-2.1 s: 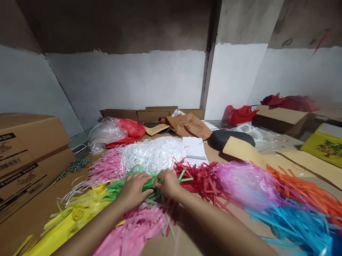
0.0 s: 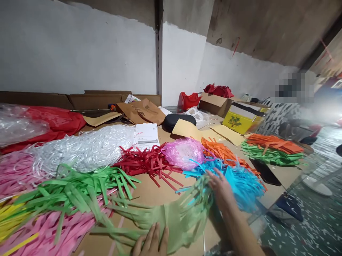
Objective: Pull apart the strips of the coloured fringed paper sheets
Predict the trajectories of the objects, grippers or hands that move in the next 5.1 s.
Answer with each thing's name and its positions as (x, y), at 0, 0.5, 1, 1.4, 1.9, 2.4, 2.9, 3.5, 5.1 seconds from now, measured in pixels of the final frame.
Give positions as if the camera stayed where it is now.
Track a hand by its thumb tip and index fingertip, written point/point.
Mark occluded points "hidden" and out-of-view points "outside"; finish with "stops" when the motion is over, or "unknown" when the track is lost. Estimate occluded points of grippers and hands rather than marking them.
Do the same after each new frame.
green fringed paper sheet: (166, 220) (164, 220) (163, 218) (163, 218) (167, 211) (165, 216) (163, 215) (164, 218) (165, 219)
right hand: (208, 176)/(210, 168) (178, 215)/(181, 224) (176, 209)/(178, 213) (176, 208)/(177, 209) (177, 209)/(177, 208) (173, 215)/(175, 219) (174, 214)/(174, 216) (175, 210)/(179, 214) (178, 211)/(179, 207)

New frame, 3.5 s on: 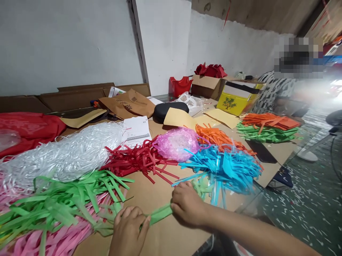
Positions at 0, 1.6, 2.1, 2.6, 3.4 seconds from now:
left hand: (148, 217)/(146, 226) (147, 219)/(149, 217) (153, 219)/(156, 220) (147, 219)/(146, 225) (156, 216)/(159, 218)
right hand: (171, 205)/(176, 207) (174, 205)/(175, 201) (169, 206)/(167, 201) (174, 204)/(176, 204) (170, 208)/(171, 205)

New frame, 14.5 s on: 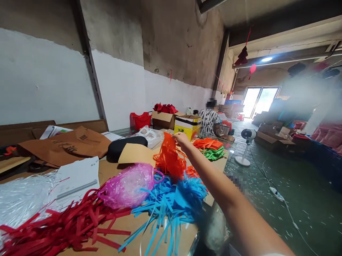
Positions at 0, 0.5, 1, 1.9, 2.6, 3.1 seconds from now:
orange fringed paper sheet: (170, 155) outside outside hidden outside outside
right hand: (170, 133)/(170, 136) outside outside unknown

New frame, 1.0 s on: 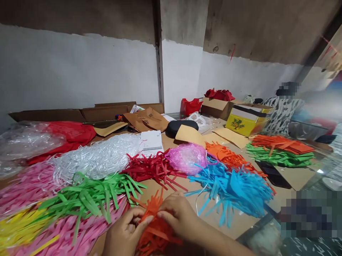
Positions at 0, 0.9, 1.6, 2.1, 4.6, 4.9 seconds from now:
orange fringed paper sheet: (153, 223) hidden (164, 232) (162, 232) (157, 224) (159, 226)

